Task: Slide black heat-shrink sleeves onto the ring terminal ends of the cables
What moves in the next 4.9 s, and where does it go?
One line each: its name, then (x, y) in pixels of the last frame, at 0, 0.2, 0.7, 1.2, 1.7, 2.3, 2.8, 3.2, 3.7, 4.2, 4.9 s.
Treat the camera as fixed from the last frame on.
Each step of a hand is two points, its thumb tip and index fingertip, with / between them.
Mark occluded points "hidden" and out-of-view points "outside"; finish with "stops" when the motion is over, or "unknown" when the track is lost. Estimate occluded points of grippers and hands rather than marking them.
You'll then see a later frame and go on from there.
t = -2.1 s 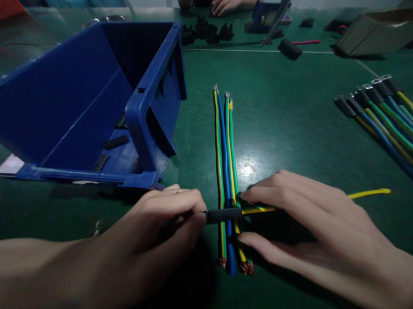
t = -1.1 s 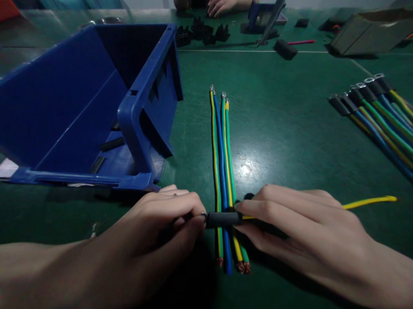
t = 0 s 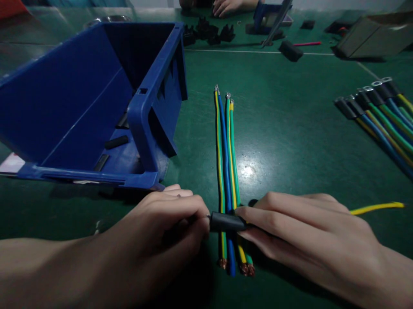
yellow-green cable with black sleeve: (244, 224) (249, 221) (249, 221) (257, 218) (255, 219) (262, 208) (246, 220) (259, 214) (266, 203) (274, 224) (277, 190)
left hand: (206, 216)/(194, 250) (206, 219)/(194, 253) (210, 218)/(194, 252) (206, 215)/(183, 256) (200, 215)/(193, 251) (201, 214)/(185, 256) (205, 212)/(191, 253) (202, 211)/(189, 253) (200, 225)/(187, 264) unknown
right hand: (248, 228)/(240, 222) (248, 222)/(237, 217) (248, 225)/(238, 217) (245, 225)/(246, 215) (254, 221)/(253, 218) (258, 211)/(259, 211) (249, 220)/(244, 220) (259, 218)/(259, 218) (272, 202)/(289, 221) (275, 227)/(313, 245) (285, 199)/(297, 218)

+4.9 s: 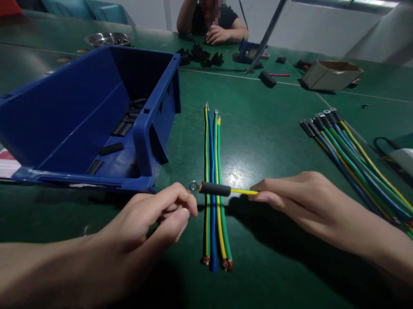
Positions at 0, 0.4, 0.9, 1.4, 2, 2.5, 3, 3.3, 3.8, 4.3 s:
yellow-green cable with black sleeve: (250, 192) (274, 142) (332, 133) (370, 127) (355, 128) (350, 132) (347, 132) (347, 134) (349, 143) (349, 143)
left hand: (190, 212)/(188, 230) (194, 278)/(229, 232) (200, 252)/(220, 216) (200, 251)/(218, 218) (208, 255)/(217, 219) (199, 248)/(218, 217) (198, 246)/(218, 216) (194, 253)/(220, 214) (210, 273)/(211, 200) (214, 266)/(214, 201)
right hand: (255, 198)/(267, 216) (275, 147)/(275, 158) unknown

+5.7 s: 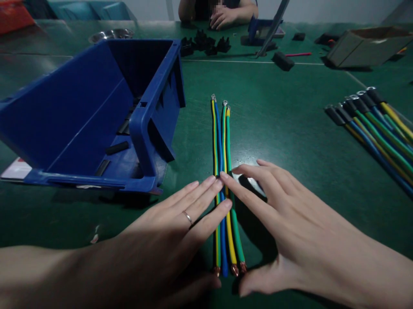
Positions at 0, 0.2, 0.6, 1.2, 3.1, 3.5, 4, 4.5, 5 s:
yellow-green cable with yellow terminal collar: (230, 189) (230, 189) (232, 189) (250, 162) (229, 226) (235, 237) (226, 233) (230, 263) (230, 231)
left hand: (215, 282)/(229, 206) (215, 279)/(230, 204) (212, 276)/(226, 204) outside/(228, 208) (202, 262)/(236, 227) (227, 273)/(248, 221) (187, 264)/(231, 244) (262, 302)/(253, 232) (211, 245)/(222, 235)
right hand: (231, 294)/(225, 177) (234, 288)/(225, 177) (237, 272)/(226, 182) (237, 236)/(244, 206) (309, 223)/(241, 214) (270, 233)/(230, 215) (267, 230)/(226, 235) (257, 252)/(282, 286) (252, 236)/(257, 248)

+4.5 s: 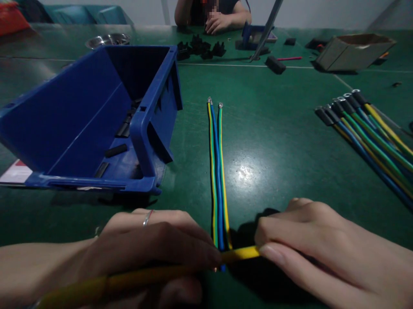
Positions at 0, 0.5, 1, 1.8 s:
yellow-green cable with yellow terminal collar: (227, 257) (227, 227) (232, 230) (230, 255)
left hand: (254, 285)/(247, 226) (209, 240)/(219, 230) (210, 250)/(227, 234) (194, 262)/(215, 249)
right hand: (252, 245)/(276, 277) (247, 231)/(253, 243) (248, 233)/(269, 241) (252, 250)/(262, 257)

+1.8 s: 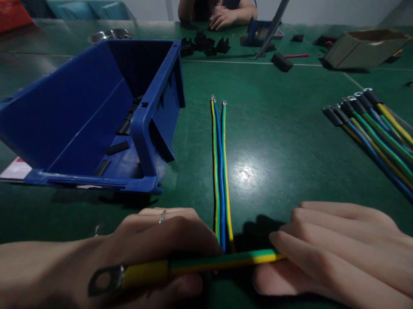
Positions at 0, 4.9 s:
yellow-green cable with yellow terminal collar: (232, 260) (293, 194)
right hand: (255, 255)/(265, 262) (270, 194)/(308, 222)

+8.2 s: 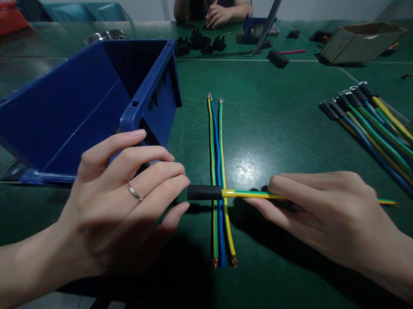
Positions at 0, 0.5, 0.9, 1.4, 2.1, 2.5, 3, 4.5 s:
yellow-green cable with yellow terminal collar: (274, 196) (274, 198) (270, 201) (268, 203) (264, 208) (261, 210) (256, 222) (249, 215)
black heat-shrink sleeve: (204, 192) (207, 196) (210, 199) (213, 202) (218, 210) (221, 211) (223, 220) (224, 218)
left hand: (178, 195)/(185, 185) (181, 194)/(190, 187) (184, 202)/(191, 191) (186, 205)/(195, 194) (195, 213)/(201, 205) (182, 221)/(202, 213) (191, 214)/(200, 213) (195, 226)/(195, 252)
right hand: (252, 198)/(290, 221) (250, 200)/(287, 221) (248, 201)/(285, 222) (246, 207)/(279, 223) (243, 215)/(275, 229) (245, 216)/(270, 226) (244, 225)/(275, 241) (246, 216)/(234, 209)

